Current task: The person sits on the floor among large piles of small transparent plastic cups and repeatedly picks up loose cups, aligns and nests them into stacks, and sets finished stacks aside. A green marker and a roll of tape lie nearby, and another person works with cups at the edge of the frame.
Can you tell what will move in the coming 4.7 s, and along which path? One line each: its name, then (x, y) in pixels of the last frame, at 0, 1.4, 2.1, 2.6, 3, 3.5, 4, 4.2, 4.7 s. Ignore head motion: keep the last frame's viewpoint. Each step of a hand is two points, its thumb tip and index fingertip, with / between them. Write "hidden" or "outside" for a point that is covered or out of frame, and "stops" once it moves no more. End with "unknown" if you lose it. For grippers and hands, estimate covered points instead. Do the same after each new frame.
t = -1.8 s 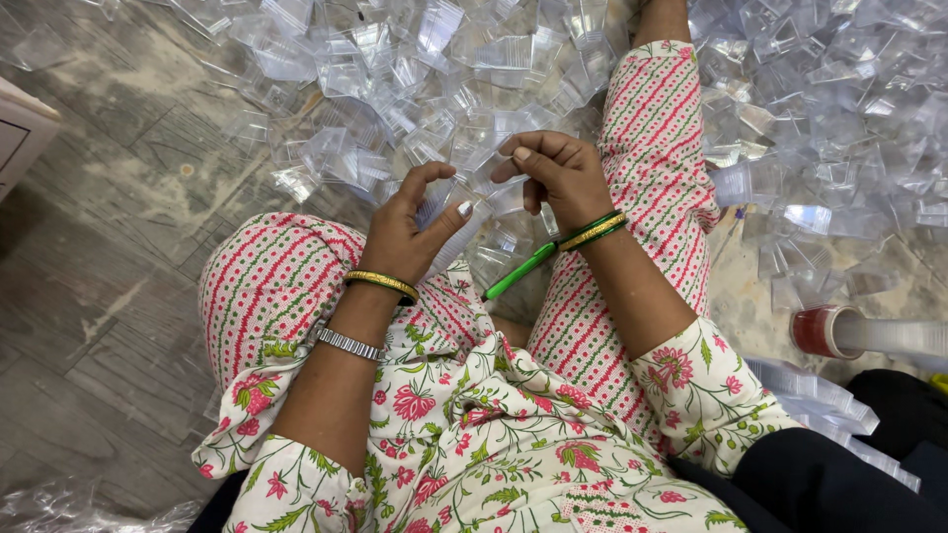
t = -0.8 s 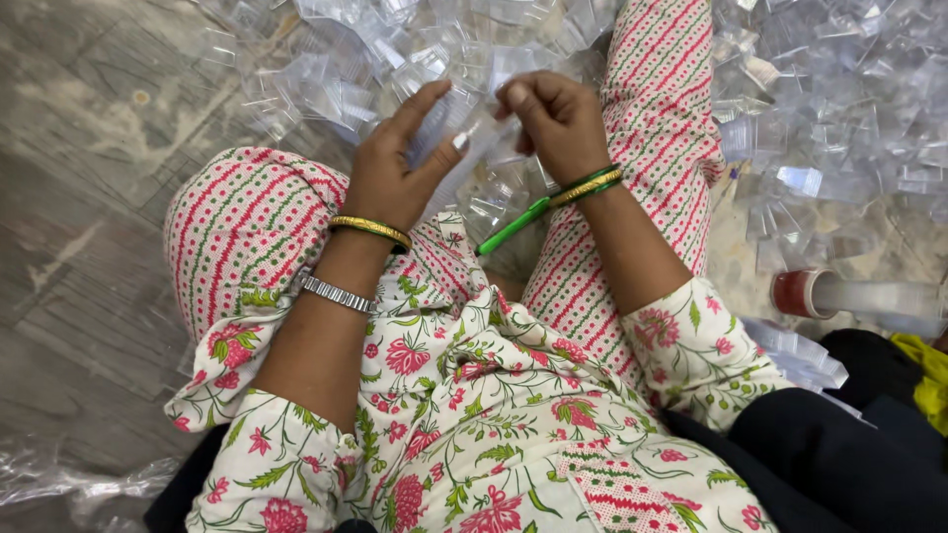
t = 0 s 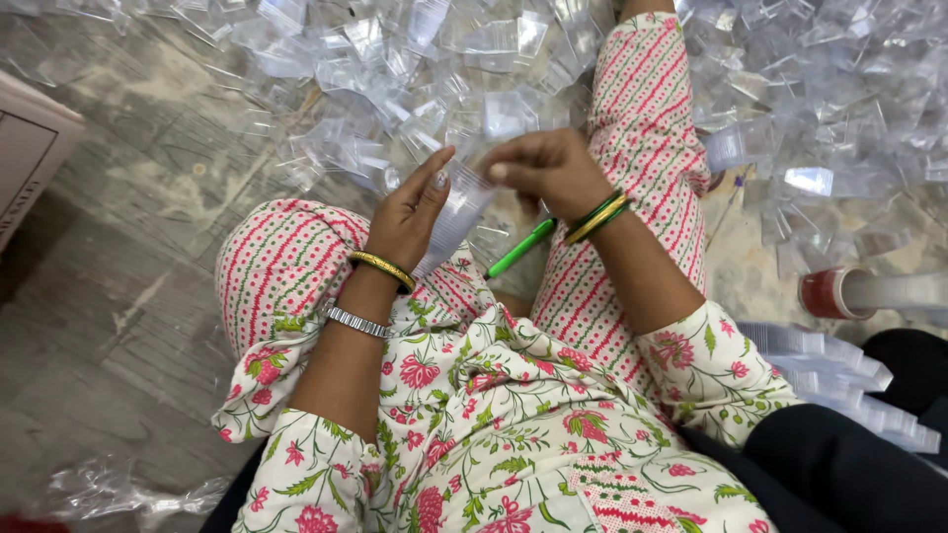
stack of nested clear plastic cups: (453, 212) (485, 169) (740, 264) hidden hidden hidden hidden hidden hidden
clear plastic cup with barcode label: (511, 114) (511, 114) (511, 114) (511, 114) (511, 114) (511, 114) (468, 181) (456, 185) (456, 185)
left hand: (443, 178)/(450, 152) (441, 195)/(452, 165) (370, 167)/(377, 155) (367, 174)/(367, 160) (369, 177)/(369, 163) (363, 158)/(353, 146) (375, 161)/(362, 147) (374, 161)/(365, 149) (410, 170)/(408, 163)
right hand: (502, 165)/(492, 161) (472, 226)/(521, 97) (739, 290)/(754, 225) (709, 313)/(716, 301) (724, 342)/(734, 340) (645, 54)/(645, 47) (506, 120)/(506, 57) (513, 173)/(530, 167) (486, 184)/(496, 167)

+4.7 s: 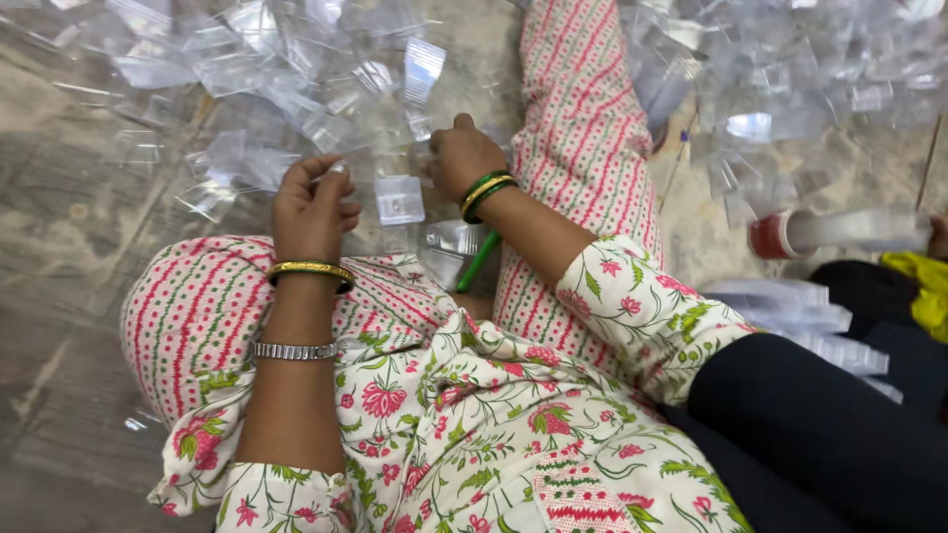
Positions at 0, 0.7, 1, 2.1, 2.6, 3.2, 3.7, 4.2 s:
stack of nested clear plastic cups: hidden hidden hidden hidden hidden (399, 203) (381, 193) (331, 189)
right hand: (428, 170)/(435, 150) (624, 70)/(706, 19) (614, 98)/(694, 50) (452, 114)/(464, 38) (437, 184)/(463, 160) (434, 192)/(406, 121) (421, 184)/(405, 111) (474, 126)/(459, 96)

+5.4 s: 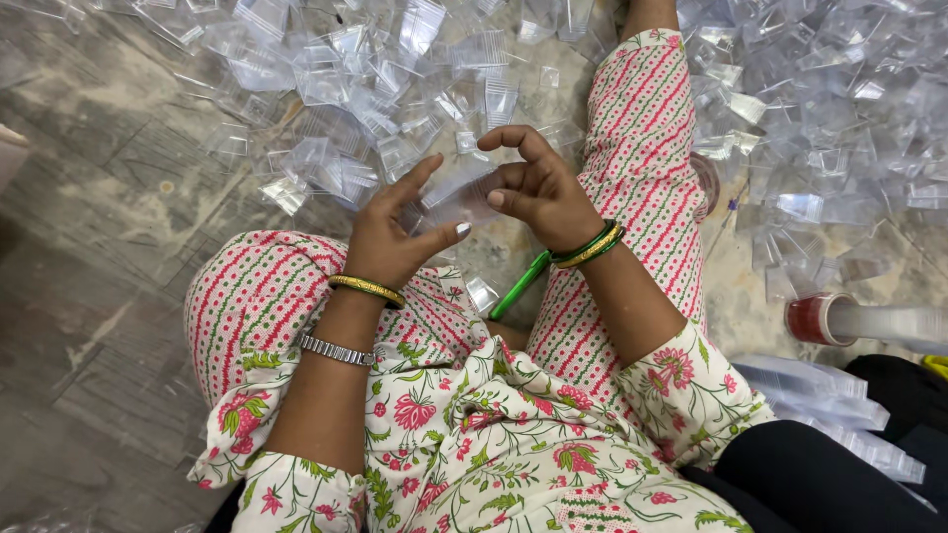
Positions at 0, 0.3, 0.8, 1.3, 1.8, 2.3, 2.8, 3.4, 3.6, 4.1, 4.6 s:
stack of nested clear plastic cups: (452, 197) (456, 213) (456, 212) (455, 214) (439, 215) (449, 215) (412, 213) (387, 204) (389, 204) (392, 208) (383, 214)
left hand: (462, 235)/(440, 160) (467, 247)/(459, 176) (464, 243)/(462, 180) (464, 246)/(463, 186) (462, 229)/(442, 193) (462, 233)/(460, 176) (407, 175)/(400, 162) (356, 156)/(363, 150) (361, 156)/(365, 152) (373, 160)/(369, 154) (365, 166)/(362, 162)
right hand: (492, 197)/(486, 144) (489, 200)/(477, 142) (492, 196)/(481, 136) (491, 205)/(478, 144) (494, 194)/(496, 140) (489, 213)/(469, 144) (540, 146)/(538, 119) (503, 197)/(488, 157) (498, 188)/(484, 146) (475, 150)/(482, 132) (488, 138)/(486, 127)

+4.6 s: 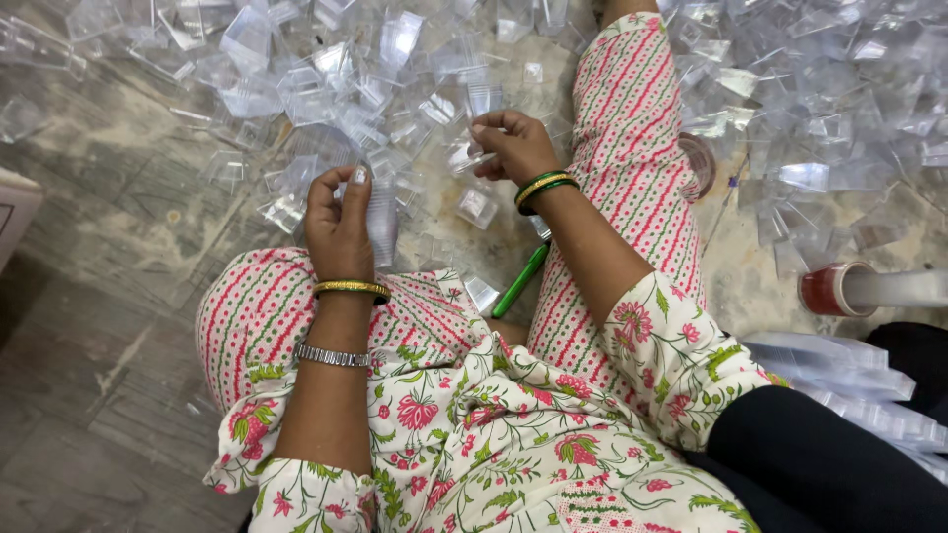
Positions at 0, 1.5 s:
clear plastic cup with barcode label: (476, 206) (481, 182)
right hand: (480, 138)/(477, 127) (484, 166)/(486, 153)

